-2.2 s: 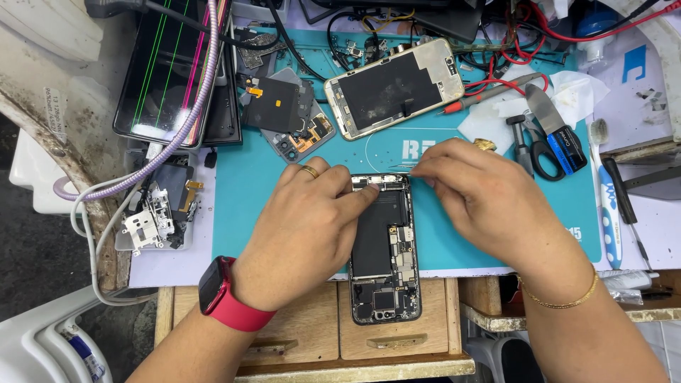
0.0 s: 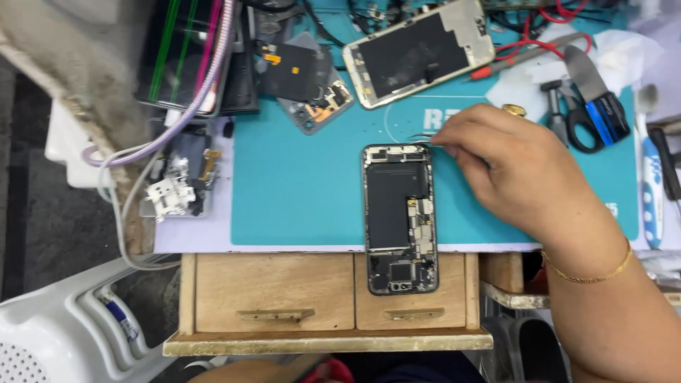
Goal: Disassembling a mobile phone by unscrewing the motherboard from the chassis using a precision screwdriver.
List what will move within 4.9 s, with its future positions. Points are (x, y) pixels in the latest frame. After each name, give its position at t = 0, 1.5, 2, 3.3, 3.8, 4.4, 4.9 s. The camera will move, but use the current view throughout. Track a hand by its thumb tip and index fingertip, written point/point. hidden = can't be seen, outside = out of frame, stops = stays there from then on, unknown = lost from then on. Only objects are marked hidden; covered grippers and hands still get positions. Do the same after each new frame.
right hand: (458, 145)/(440, 141) (464, 146)/(444, 144) (468, 149)/(446, 143) (445, 169)/(424, 165) (450, 159)/(439, 146) (526, 105)/(514, 100) (546, 122)/(551, 122)

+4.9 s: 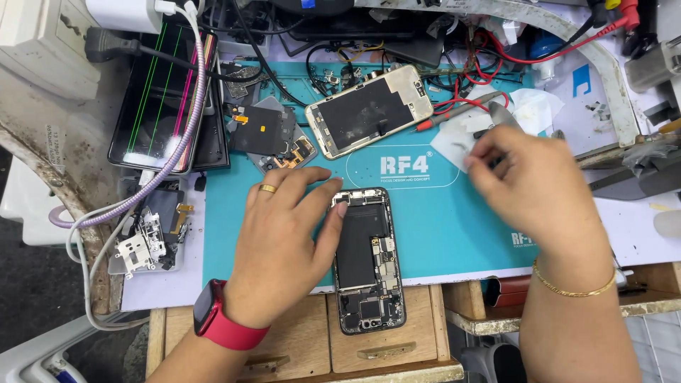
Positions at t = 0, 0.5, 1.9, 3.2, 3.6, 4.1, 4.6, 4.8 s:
dark grey precision screwdriver: hidden (483, 160) (376, 165) (387, 173) stops
left hand: (341, 206)/(340, 184) (294, 183)/(293, 154) (301, 189)/(307, 175) (326, 195)/(320, 198) stops
right hand: (475, 163)/(479, 162) (487, 175)/(497, 159) (378, 177)/(389, 141) (388, 184)/(407, 147) stops

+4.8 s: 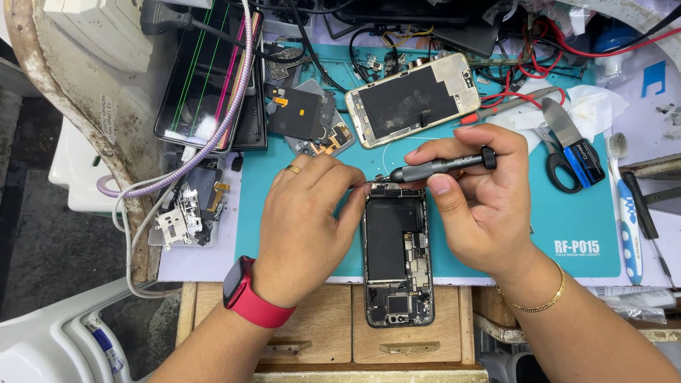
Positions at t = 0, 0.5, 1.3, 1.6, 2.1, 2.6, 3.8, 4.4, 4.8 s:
dark grey precision screwdriver: (436, 167) (436, 168) (432, 179) (408, 189) (385, 185) (385, 187) (452, 151) (433, 163) (434, 171)
left hand: (365, 185)/(359, 190) (366, 185)/(360, 190) (354, 188)/(355, 186) (357, 193)/(355, 193) (354, 192)/(355, 190) (355, 193)/(356, 190) (367, 204)/(373, 200) (366, 190)/(363, 181) (365, 187)/(363, 187)
right hand: (436, 179)/(462, 142) (436, 181)/(462, 142) (430, 191)/(455, 140) (409, 199)/(419, 154) (374, 200)/(378, 156) (389, 195)/(380, 156) (455, 153)/(475, 130) (443, 169)/(454, 147) (446, 176)/(459, 155)

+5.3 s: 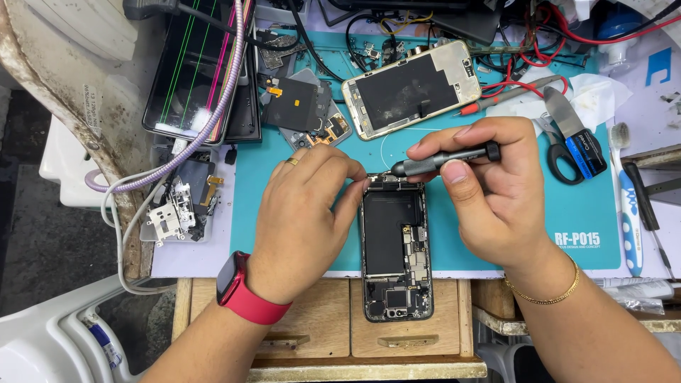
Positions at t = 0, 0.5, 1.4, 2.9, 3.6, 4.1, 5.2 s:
dark grey precision screwdriver: (438, 161) (436, 162) (433, 164) (424, 168) (419, 170) (434, 153) (433, 168)
left hand: (363, 181)/(359, 182) (362, 182)/(360, 183) (349, 177)/(360, 169) (350, 178)/(360, 170) (351, 179)/(360, 171) (351, 189)/(365, 187) (359, 179)/(358, 184)
right hand: (451, 165)/(466, 145) (448, 166)/(462, 143) (435, 172)/(440, 128) (421, 182)/(426, 135) (420, 182)/(417, 142) (446, 160)/(457, 155) (456, 172)/(464, 160)

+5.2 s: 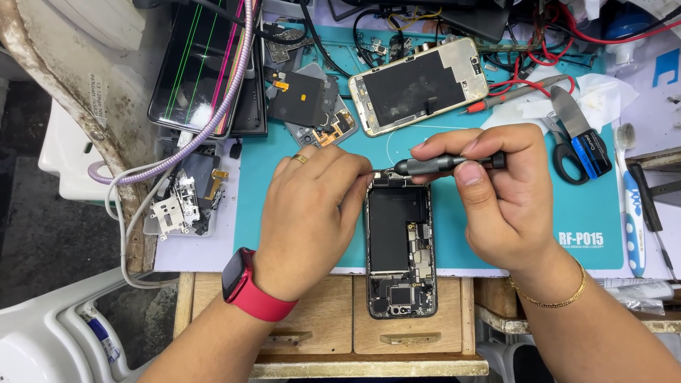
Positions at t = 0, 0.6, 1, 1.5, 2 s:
dark grey precision screwdriver: (443, 165) (446, 164) (447, 164) (429, 168) (421, 166)
left hand: (366, 175)/(365, 180) (368, 175)/(369, 180) (367, 176)/(367, 174) (348, 176)/(366, 164) (349, 178)/(366, 167)
right hand: (466, 168)/(475, 157) (472, 167)/(479, 156) (470, 165)/(478, 150) (443, 173)/(443, 141) (434, 172)/(431, 138)

